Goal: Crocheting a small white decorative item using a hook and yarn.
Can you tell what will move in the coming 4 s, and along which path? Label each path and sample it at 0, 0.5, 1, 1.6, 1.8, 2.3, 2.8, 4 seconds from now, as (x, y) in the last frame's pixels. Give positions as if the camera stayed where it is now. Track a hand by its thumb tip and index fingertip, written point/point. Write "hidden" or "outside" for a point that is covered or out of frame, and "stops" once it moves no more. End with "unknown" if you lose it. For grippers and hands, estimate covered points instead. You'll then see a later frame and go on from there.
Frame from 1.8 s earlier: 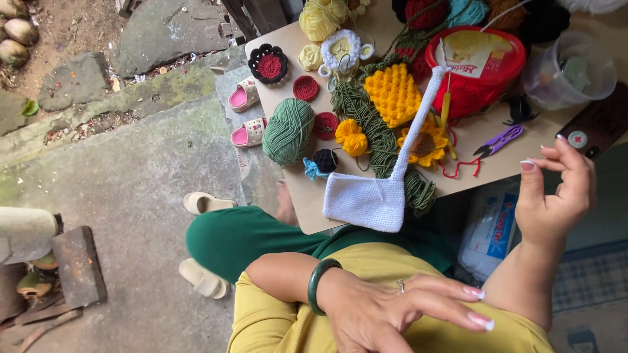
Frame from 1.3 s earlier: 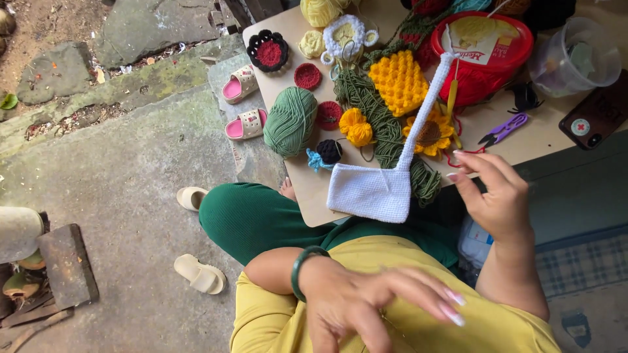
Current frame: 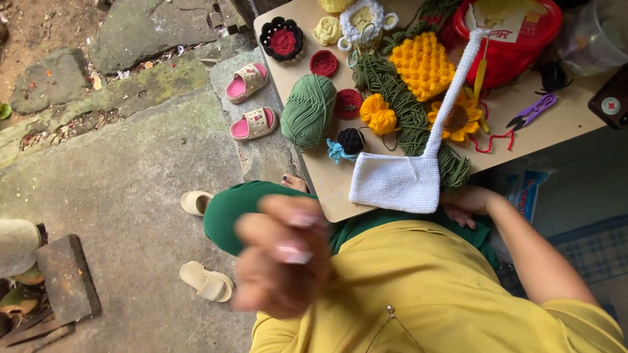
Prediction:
white crocheted pouch with strap: (400, 180) (400, 180) (400, 180) (400, 180) (415, 179) (412, 193) (385, 203) (377, 203)
yellow-handled crochet hook: (480, 76) (480, 76) (480, 76) (482, 87) (499, 73) (470, 97) (481, 101) (474, 124)
left hand: (259, 307)/(303, 290) (294, 184)/(273, 168) (353, 187)/(319, 130) (390, 140)/(390, 117) (428, 131)/(424, 101) (431, 112)/(448, 116) (421, 103)/(441, 93) (416, 109)/(422, 72)
right hand: (434, 196)/(452, 219) (433, 197)/(452, 221) (498, 135)/(499, 120) (484, 61)/(490, 65) (490, 73)/(495, 72) (468, 99)/(471, 86) (491, 101)/(491, 90) (429, 132)/(441, 94)

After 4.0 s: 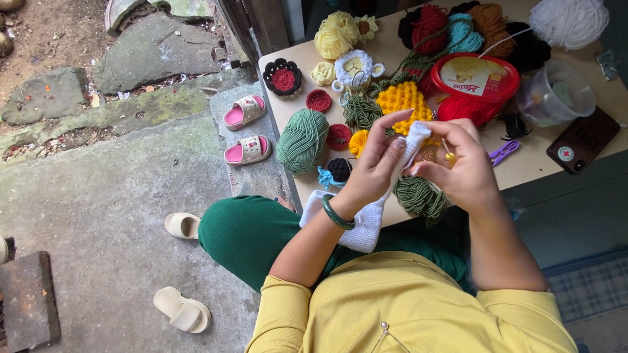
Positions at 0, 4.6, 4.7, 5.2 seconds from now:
white crocheted pouch with strap: (365, 224) (346, 223) (347, 222) (350, 227)
yellow-handled crochet hook: (449, 155) (566, 69) (476, 117) (449, 130)
left hand: (401, 142)/(407, 111) (395, 144)/(402, 133) (398, 147)/(405, 137) (396, 149)/(398, 139)
right hand: (413, 163)/(423, 131) (536, 53)/(542, 61) (451, 120)/(444, 87) (422, 128)/(421, 134)

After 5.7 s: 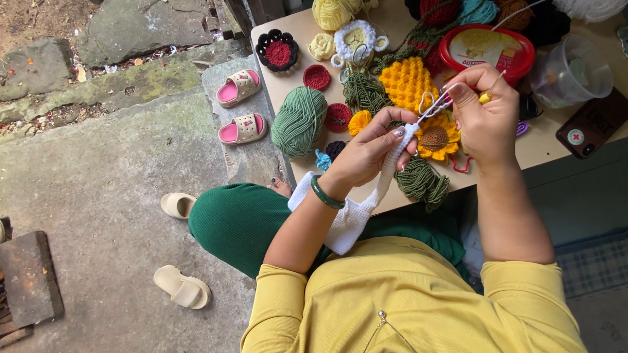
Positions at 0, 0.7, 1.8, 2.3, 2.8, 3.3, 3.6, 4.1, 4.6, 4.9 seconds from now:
yellow-handled crochet hook: (486, 97) (505, 88) (528, 80) (533, 80) (539, 80) (541, 81) (525, 88) (457, 137) (458, 140) (436, 135)
left hand: (400, 131)/(413, 121) (401, 131)/(410, 124) (401, 134)/(420, 127) (399, 134)/(409, 126) (400, 136)/(406, 128) (402, 138)/(402, 132) (397, 135)/(404, 120) (398, 133)/(403, 109) (397, 124)/(403, 109) (395, 119)/(406, 111)
right hand: (451, 80)/(450, 88) (470, 65)/(472, 76) (499, 51)/(499, 64) (504, 49)/(502, 63) (509, 48)/(508, 61) (510, 51)/(511, 62) (486, 57)/(488, 59) (425, 119)/(418, 118) (459, 114)/(450, 108) (435, 132)/(431, 125)

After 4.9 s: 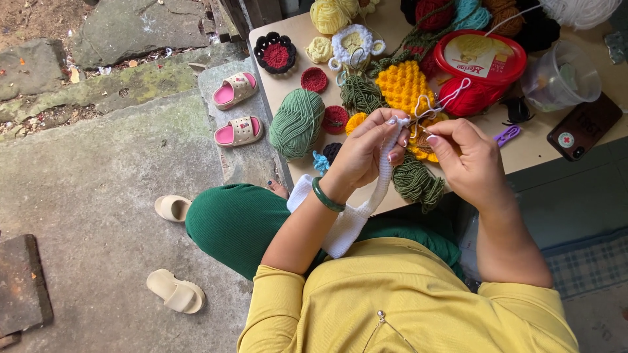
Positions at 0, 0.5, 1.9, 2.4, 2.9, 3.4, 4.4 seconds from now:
yellow-handled crochet hook: (434, 137) (420, 133) (422, 139) (419, 140) (422, 143) (448, 147) (470, 126)
left hand: (394, 122)/(404, 114) (397, 126)/(406, 122) (400, 128)/(408, 125) (401, 130)/(406, 126) (401, 130)/(406, 126) (405, 135)/(407, 126) (423, 150)/(406, 120)
right hand: (433, 135)/(429, 128) (422, 138)/(402, 119) (421, 142)/(410, 127) (427, 142)/(409, 128) (424, 143)/(410, 129) (429, 140)/(426, 125) (448, 118)/(444, 122)

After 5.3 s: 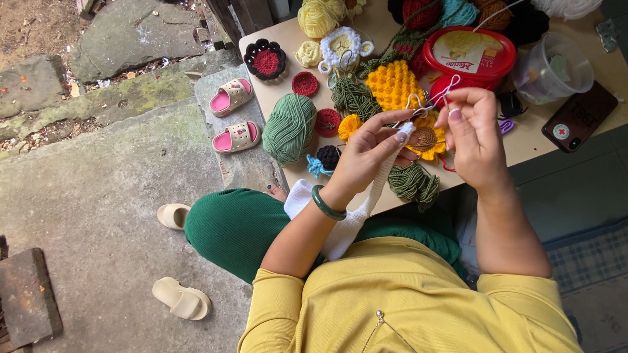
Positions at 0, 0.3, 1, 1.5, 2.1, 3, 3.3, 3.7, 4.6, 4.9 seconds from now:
yellow-handled crochet hook: (449, 114) (431, 138) (429, 144) (429, 145) (432, 143) (443, 138) (446, 139) (441, 150) (433, 155) (434, 158)
left hand: (404, 137)/(408, 112) (403, 135)/(409, 116) (405, 141)/(417, 129) (408, 145)/(419, 132) (411, 150)/(410, 121) (393, 133)/(415, 139) (429, 159)/(427, 121) (417, 167)/(427, 127) (405, 153)/(418, 129) (408, 156)/(422, 133)
right hand: (457, 111)/(453, 95) (436, 140)/(429, 116) (447, 145)/(415, 124) (437, 144)/(417, 127) (434, 144)/(432, 136) (440, 143)/(438, 130) (439, 145)/(439, 125) (447, 157)/(439, 136) (433, 156)/(420, 143) (452, 165)/(424, 150)

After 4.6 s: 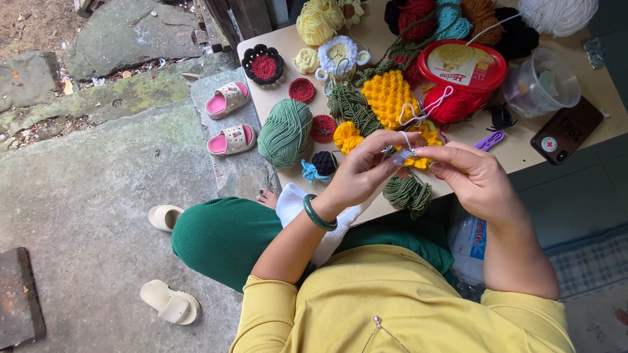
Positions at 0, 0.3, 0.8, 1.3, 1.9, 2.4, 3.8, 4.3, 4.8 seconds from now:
white crocheted pouch with strap: (336, 231) (336, 232) (335, 235) (309, 214) (329, 237) (334, 242) (339, 233) stops
yellow-handled crochet hook: (428, 162) (429, 165) (426, 166) (422, 166) (416, 155) (423, 173) (429, 171) stops
left hand: (401, 159)/(414, 136) (404, 162)/(417, 141) (403, 160)/(415, 143) (411, 159)/(424, 147) (400, 159)/(395, 122) (408, 162)/(415, 142) (399, 165)/(406, 142) (405, 168)/(414, 143) (405, 173)/(413, 144)
right hand: (428, 163)/(416, 150) (446, 172)/(419, 157) (452, 174)/(421, 158) (422, 164)/(410, 143) (432, 159)/(413, 142) (424, 171)/(410, 149) (433, 174)/(427, 169) (441, 173)/(435, 169) (434, 176)/(433, 169)

